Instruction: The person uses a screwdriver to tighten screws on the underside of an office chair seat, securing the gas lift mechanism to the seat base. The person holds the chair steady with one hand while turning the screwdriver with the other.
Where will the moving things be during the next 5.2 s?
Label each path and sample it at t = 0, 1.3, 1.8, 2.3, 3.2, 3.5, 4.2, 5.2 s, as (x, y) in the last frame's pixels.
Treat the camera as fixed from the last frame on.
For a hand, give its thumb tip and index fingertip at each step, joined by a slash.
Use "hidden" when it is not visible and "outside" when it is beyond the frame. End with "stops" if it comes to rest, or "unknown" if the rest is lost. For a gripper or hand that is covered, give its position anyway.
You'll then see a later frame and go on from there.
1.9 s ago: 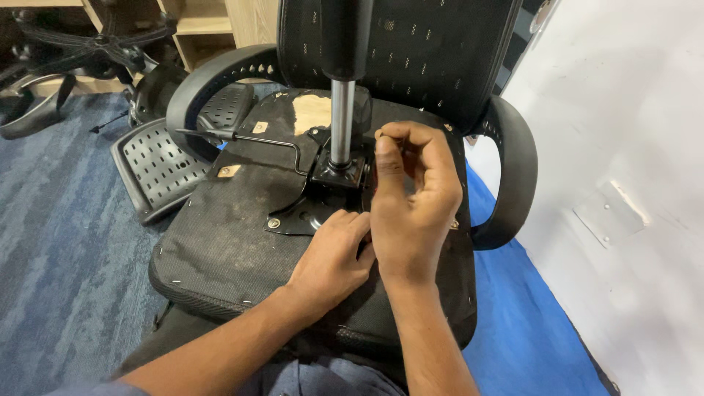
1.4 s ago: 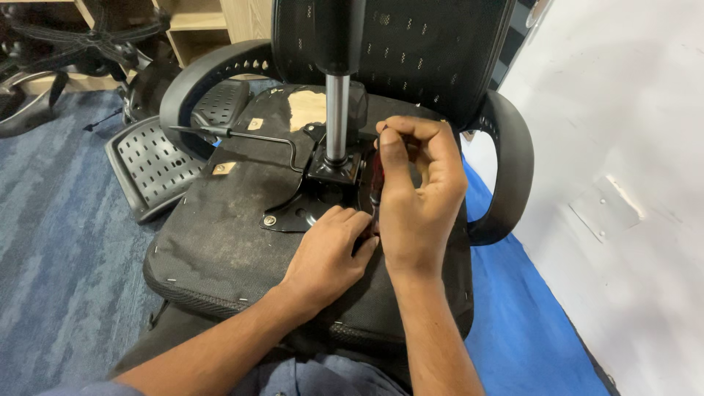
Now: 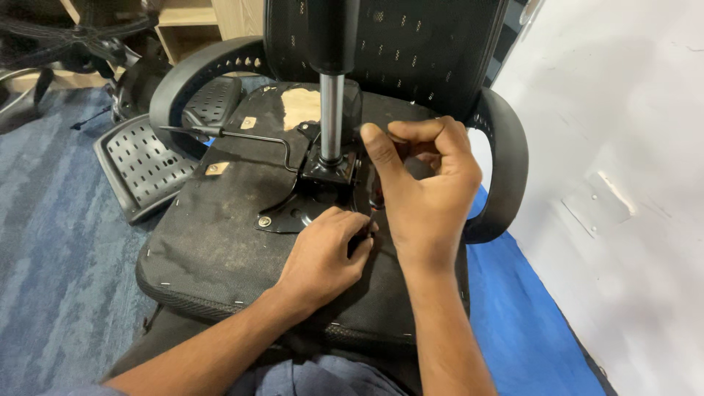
red and black screwdriver: (377, 189) (376, 186) (380, 189) (383, 184) (387, 175) (382, 177) stops
right hand: (372, 134)/(393, 138) (371, 120)/(388, 131) (373, 122)/(392, 125) (375, 122)/(389, 126) (395, 118)/(400, 117) (382, 121)/(391, 127) (385, 123)/(385, 131) (373, 124)/(388, 123)

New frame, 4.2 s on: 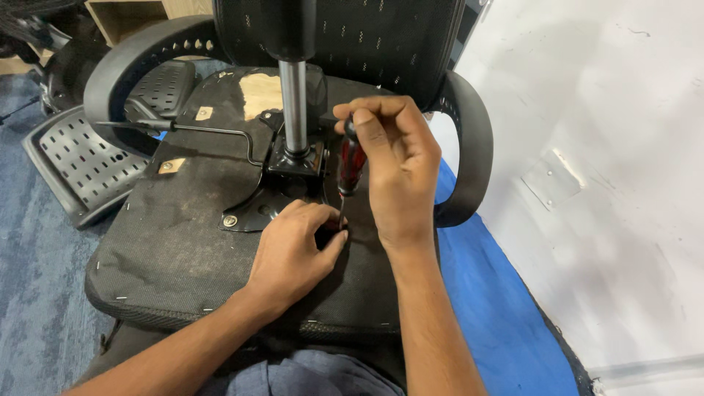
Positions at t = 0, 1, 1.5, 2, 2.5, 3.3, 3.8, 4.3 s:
right hand: (355, 112)/(355, 120) (341, 112)/(357, 111) (354, 117)/(359, 110) (362, 116)/(371, 111) (361, 119)/(365, 116) (363, 106)/(367, 108) (362, 107)/(371, 111) (361, 114)/(372, 115)

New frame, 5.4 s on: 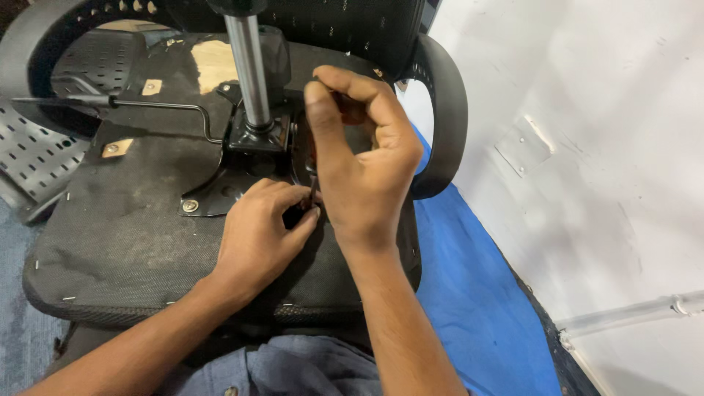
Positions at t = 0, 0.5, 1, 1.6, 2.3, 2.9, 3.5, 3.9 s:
red and black screwdriver: (311, 148) (329, 126) (316, 126) (321, 132) (320, 129) (323, 112) (326, 117) (314, 127)
right hand: (311, 90)/(318, 77) (298, 100)/(317, 95) (277, 110)/(306, 113) (283, 87)/(297, 86) (276, 100)/(301, 106) (293, 91)/(306, 88) (286, 89)/(300, 93) (283, 100)/(297, 103)

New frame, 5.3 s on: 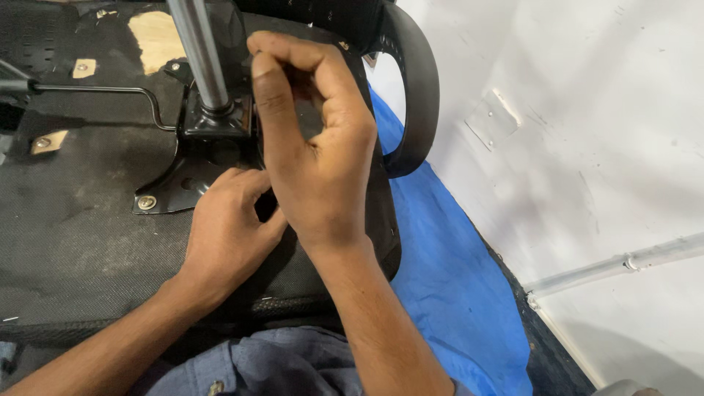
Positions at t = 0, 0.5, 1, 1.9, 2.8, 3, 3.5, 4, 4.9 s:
red and black screwdriver: (295, 93) (278, 106) (288, 107) (293, 107) (284, 104) (286, 105) (280, 131) (291, 130) (310, 138)
right hand: (247, 68)/(260, 69) (232, 73)/(253, 75) (238, 76)/(267, 75) (241, 66)/(269, 81) (237, 66)/(257, 69) (245, 69)/(259, 72) (279, 61)/(285, 54) (279, 66)/(293, 57) (302, 81)/(333, 84)

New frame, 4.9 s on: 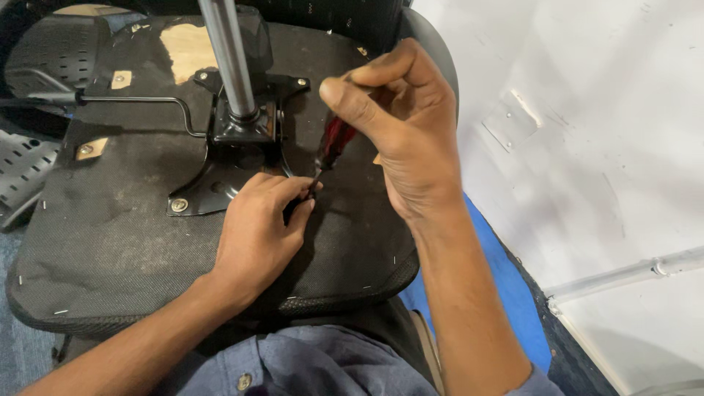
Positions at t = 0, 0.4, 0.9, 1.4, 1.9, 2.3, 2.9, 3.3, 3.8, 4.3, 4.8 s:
red and black screwdriver: (336, 137) (320, 136) (330, 142) (343, 136) (334, 129) (313, 136) (316, 133) (309, 138) (315, 139) (321, 139) (323, 142)
right hand: (328, 84)/(357, 86) (324, 94)/(333, 81) (320, 81)/(348, 83) (342, 84)/(361, 70) (335, 81)/(343, 63) (306, 88)/(317, 70) (317, 88)/(328, 78) (310, 87)/(324, 80) (314, 82)/(325, 80) (308, 74)/(331, 62) (305, 91)/(332, 83)

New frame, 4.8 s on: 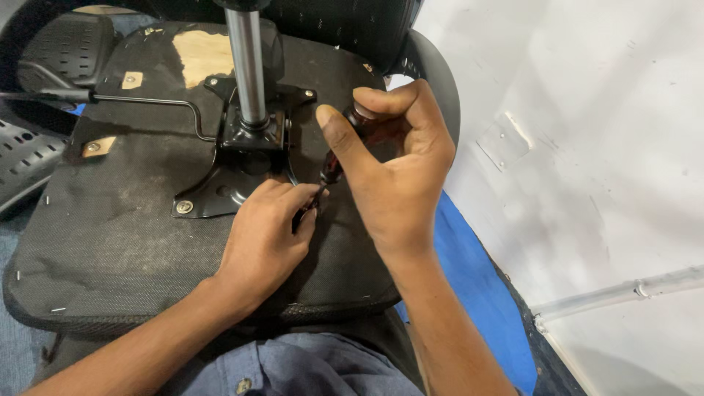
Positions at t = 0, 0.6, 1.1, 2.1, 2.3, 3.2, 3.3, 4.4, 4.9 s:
right hand: (326, 108)/(350, 102) (323, 100)/(333, 92) (350, 94)/(361, 89) (354, 107)/(355, 104) (343, 97)/(353, 98) (330, 94)/(341, 104) (327, 97)/(342, 113) (328, 99)/(341, 103) (326, 98)/(329, 98)

